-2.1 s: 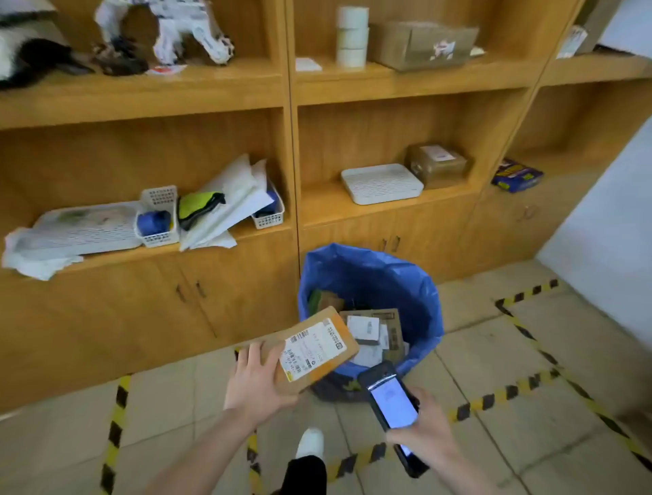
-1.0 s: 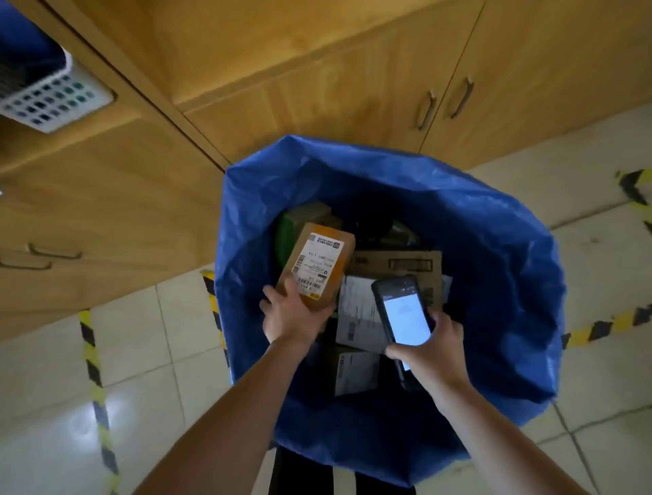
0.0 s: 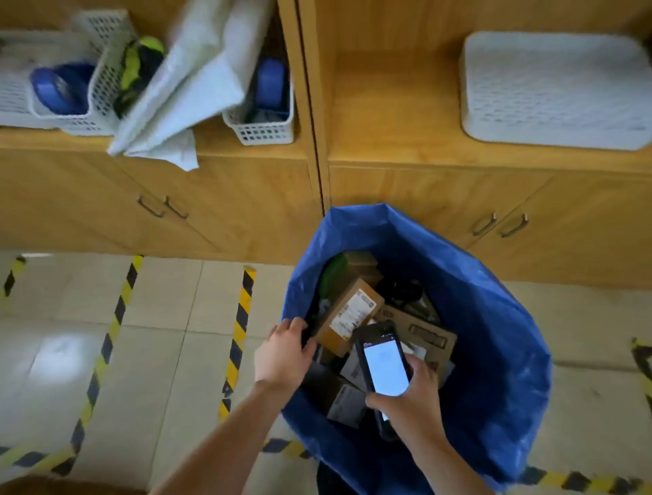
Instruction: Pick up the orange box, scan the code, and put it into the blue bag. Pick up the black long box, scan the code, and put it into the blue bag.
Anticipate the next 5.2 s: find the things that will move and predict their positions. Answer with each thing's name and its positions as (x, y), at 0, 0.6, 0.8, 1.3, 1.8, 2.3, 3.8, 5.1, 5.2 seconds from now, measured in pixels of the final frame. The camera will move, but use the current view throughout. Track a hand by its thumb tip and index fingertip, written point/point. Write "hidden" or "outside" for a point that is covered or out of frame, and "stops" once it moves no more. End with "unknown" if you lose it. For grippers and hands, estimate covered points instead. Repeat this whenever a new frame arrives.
black handheld scanner: (385, 377) outside outside hidden hidden hidden hidden hidden outside
left hand: (312, 332)/(305, 322) outside outside unknown
right hand: (368, 395)/(401, 352) outside outside unknown

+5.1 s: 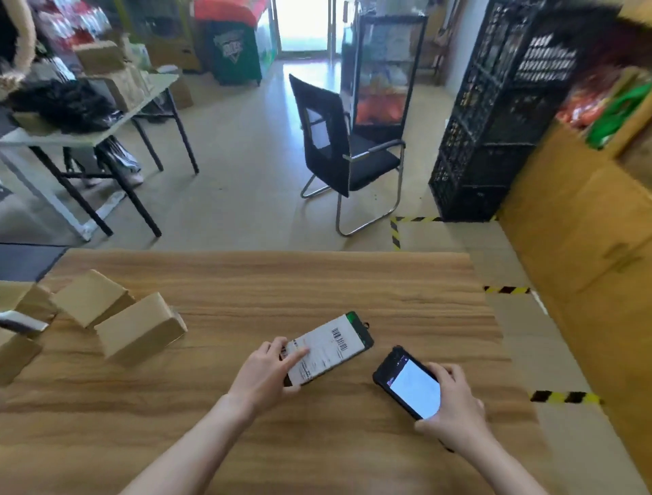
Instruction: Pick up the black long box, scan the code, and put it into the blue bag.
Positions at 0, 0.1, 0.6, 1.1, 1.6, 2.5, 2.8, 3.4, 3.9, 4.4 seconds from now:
black handheld scanner: (413, 391) (473, 432) outside hidden hidden hidden hidden hidden hidden outside
long black box: (325, 349) (377, 363) outside outside outside outside outside outside hidden hidden
left hand: (302, 384)/(309, 343) (355, 400)/(362, 357) outside unknown
right hand: (413, 425)/(421, 362) (471, 472)/(483, 402) unknown

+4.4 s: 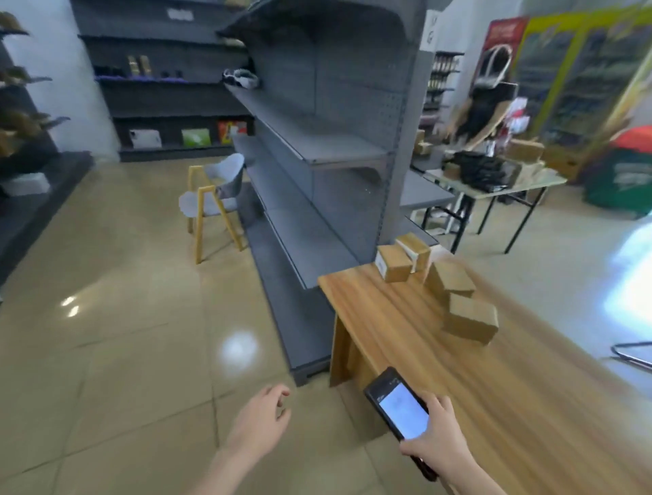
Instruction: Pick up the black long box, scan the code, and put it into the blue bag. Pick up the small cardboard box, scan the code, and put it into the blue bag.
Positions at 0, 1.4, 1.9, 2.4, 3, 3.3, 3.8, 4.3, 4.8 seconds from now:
black handheld scanner: (402, 416) (425, 284) (425, 290) (430, 294) (427, 294) (428, 296) (434, 302) (448, 310) (543, 417)
small cardboard box with barcode sticker: (393, 263) (400, 236) (402, 240) (400, 246) (396, 245) (397, 249) (401, 255) (412, 262) (490, 335)
left hand: (290, 408)/(291, 391) (382, 268)/(398, 252) (395, 268)/(404, 254) (391, 276)/(402, 260) (389, 283)/(396, 261) (387, 293)/(401, 265) (384, 284)/(415, 263) (394, 290)/(426, 263) (455, 363)/(505, 335)
right hand: (397, 444)/(416, 391) (416, 289)/(439, 278) (415, 296)/(439, 287) (421, 300)/(447, 289) (417, 299)/(442, 287) (418, 302)/(443, 289) (431, 309)/(447, 290) (440, 320)/(463, 300) (519, 420)/(571, 419)

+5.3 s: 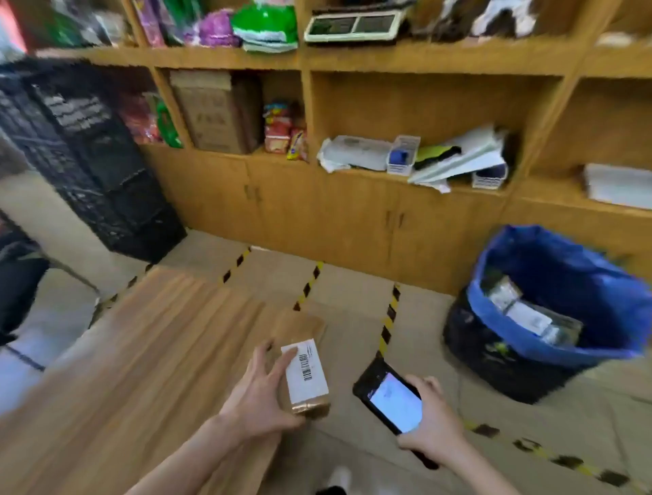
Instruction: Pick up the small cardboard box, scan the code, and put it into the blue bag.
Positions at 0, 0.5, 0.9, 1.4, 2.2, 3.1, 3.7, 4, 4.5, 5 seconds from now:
black handheld scanner: (393, 405) (566, 339) (633, 312) (607, 308) (603, 295) (370, 296) (176, 420) (91, 487) outside outside
small cardboard box with barcode sticker: (302, 379) (474, 300) (534, 284) (545, 291) (545, 309) stops
left hand: (312, 418)/(294, 342) (493, 306)/(485, 262) (565, 283)/(549, 255) (578, 291)/(558, 271) (551, 280)/(539, 270) (311, 334)/(303, 323) outside outside outside outside
right hand: (393, 439)/(402, 377) (562, 338)/(584, 328) (622, 312)/(630, 309) (601, 312)/(616, 310) (599, 301)/(611, 295) (384, 311)/(359, 285) (197, 425)/(157, 402) (114, 494)/(69, 469) outside outside

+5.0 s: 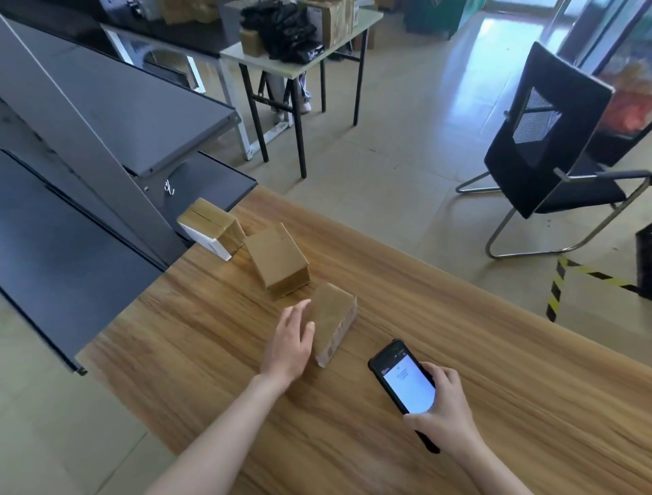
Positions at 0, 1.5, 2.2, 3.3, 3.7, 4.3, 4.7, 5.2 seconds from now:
black handheld scanner: (406, 390) (449, 424) outside hidden hidden hidden hidden hidden
small cardboard box with large white label: (329, 322) (374, 360) (404, 384) hidden hidden hidden hidden hidden
left hand: (315, 320)/(308, 298) (349, 372)/(372, 322) (385, 397)/(418, 353) unknown
right hand: (404, 416)/(421, 362) (451, 463)/(459, 390) outside/(540, 467) unknown

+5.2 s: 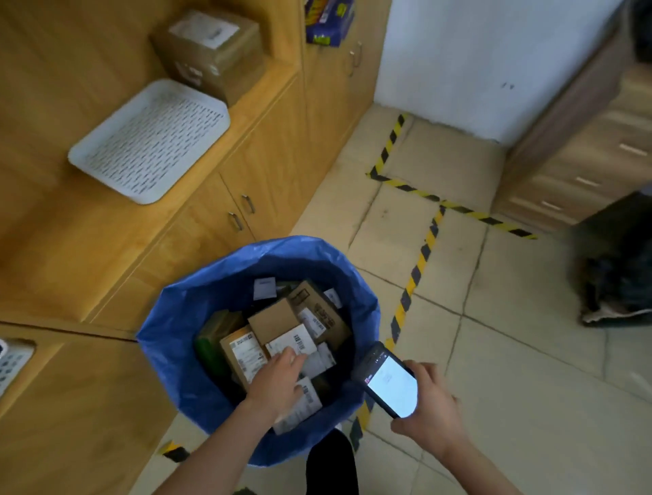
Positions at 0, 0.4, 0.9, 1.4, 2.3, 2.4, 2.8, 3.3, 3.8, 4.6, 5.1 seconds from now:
black handheld scanner: (389, 385) outside hidden hidden hidden hidden hidden hidden hidden hidden hidden
left hand: (302, 380)/(307, 352) (473, 443)/(482, 418) outside unknown
right hand: (392, 422)/(399, 363) outside unknown

